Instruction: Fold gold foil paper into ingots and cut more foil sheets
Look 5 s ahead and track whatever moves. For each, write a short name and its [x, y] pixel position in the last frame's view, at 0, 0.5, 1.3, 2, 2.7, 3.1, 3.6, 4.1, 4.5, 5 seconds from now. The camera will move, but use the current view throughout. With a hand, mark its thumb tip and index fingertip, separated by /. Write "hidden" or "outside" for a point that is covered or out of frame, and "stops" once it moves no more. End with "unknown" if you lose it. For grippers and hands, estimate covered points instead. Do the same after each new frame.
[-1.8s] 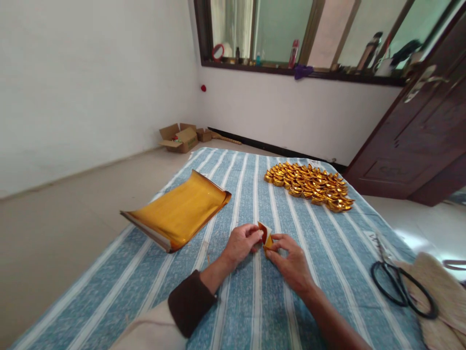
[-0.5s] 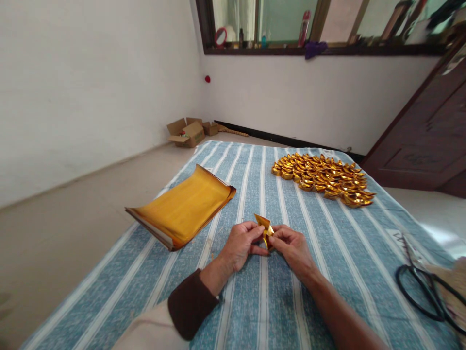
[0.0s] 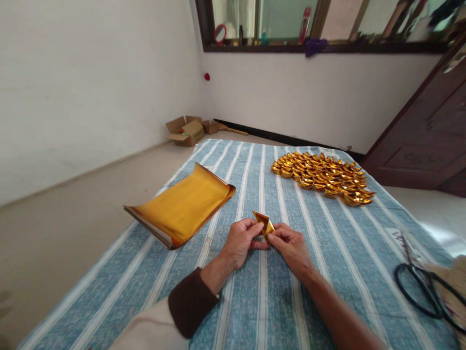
small folded gold foil piece: [264, 226] [264, 226] [266, 223] [264, 224] [265, 224] [264, 224] [271, 230] [276, 236] [272, 241] [272, 244]
left hand: [267, 224]/[263, 229] [267, 224]/[265, 228] [270, 226]/[267, 229] [266, 227]/[267, 228] [266, 228]/[267, 228] [266, 229]/[266, 229] [269, 232]/[273, 232] [274, 236]/[279, 234] [272, 239]/[279, 234] [269, 240]/[281, 237]
right hand: [268, 236]/[267, 244] [269, 233]/[269, 243] [269, 232]/[267, 240] [268, 235]/[271, 235] [270, 235]/[271, 239] [269, 236]/[270, 239] [274, 235]/[276, 222] [281, 235]/[272, 236] [278, 239]/[270, 242] [278, 248]/[270, 245]

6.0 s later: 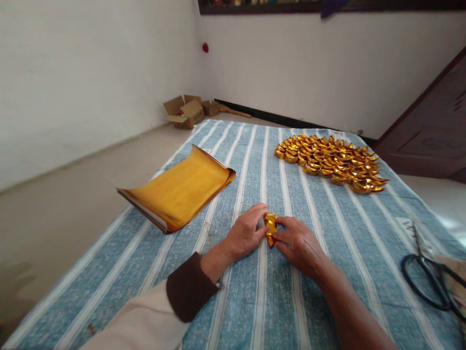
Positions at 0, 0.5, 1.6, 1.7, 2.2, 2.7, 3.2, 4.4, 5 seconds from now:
left hand: [266, 227]/[272, 217] [270, 231]/[275, 226] [272, 231]/[274, 226] [271, 232]/[274, 223] stops
right hand: [275, 239]/[269, 238] [274, 241]/[267, 238] [272, 227]/[274, 236] stops

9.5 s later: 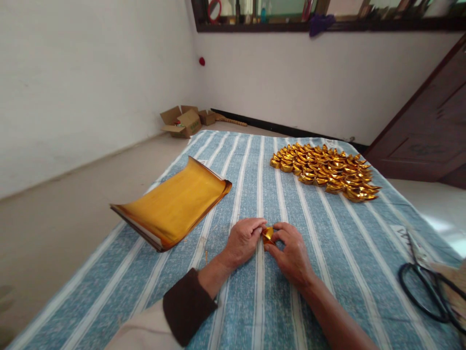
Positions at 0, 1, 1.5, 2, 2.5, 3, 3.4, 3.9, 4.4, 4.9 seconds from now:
left hand: [260, 228]/[268, 224] [265, 229]/[263, 222] [269, 230]/[268, 229] [268, 233]/[266, 228] [268, 233]/[266, 228] [270, 235]/[268, 229] stops
right hand: [268, 243]/[270, 245] [268, 244]/[270, 247] [269, 243]/[270, 245] [270, 241]/[269, 243] [268, 240]/[269, 243] [270, 238]/[272, 246] [272, 236]/[274, 246] [273, 234]/[276, 244] [272, 236]/[273, 244] [271, 237]/[271, 244]

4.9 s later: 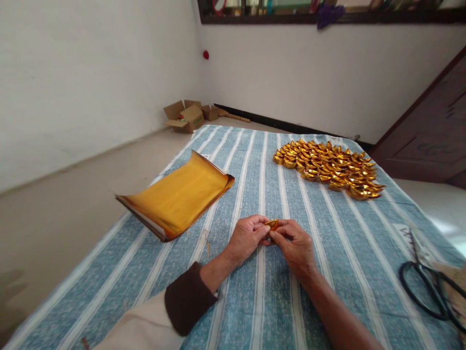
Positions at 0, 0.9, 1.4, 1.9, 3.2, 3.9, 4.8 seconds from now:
left hand: [274, 228]/[273, 225] [269, 225]/[269, 222] [271, 227]/[270, 222] [269, 227]/[269, 222] [268, 220]/[265, 222] [272, 225]/[271, 228] [269, 224]/[269, 227]
right hand: [272, 231]/[272, 238] [274, 231]/[274, 237] [274, 231]/[274, 238] [273, 230]/[274, 236] [275, 227]/[279, 224] [271, 230]/[274, 225] [272, 233]/[270, 221]

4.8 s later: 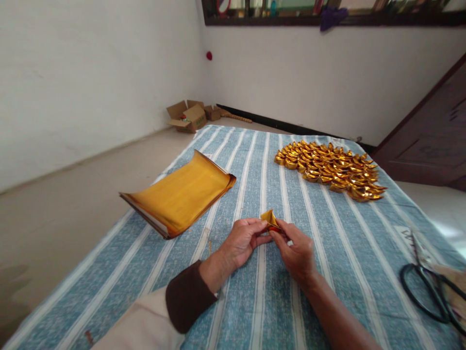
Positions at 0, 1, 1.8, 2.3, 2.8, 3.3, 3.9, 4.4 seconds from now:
right hand: [273, 232]/[271, 220] [276, 233]/[272, 220] [278, 235]/[271, 233] [277, 236]/[271, 226] [277, 237]/[269, 234] [278, 237]/[270, 234] [278, 237]/[271, 233] [277, 237]/[271, 227]

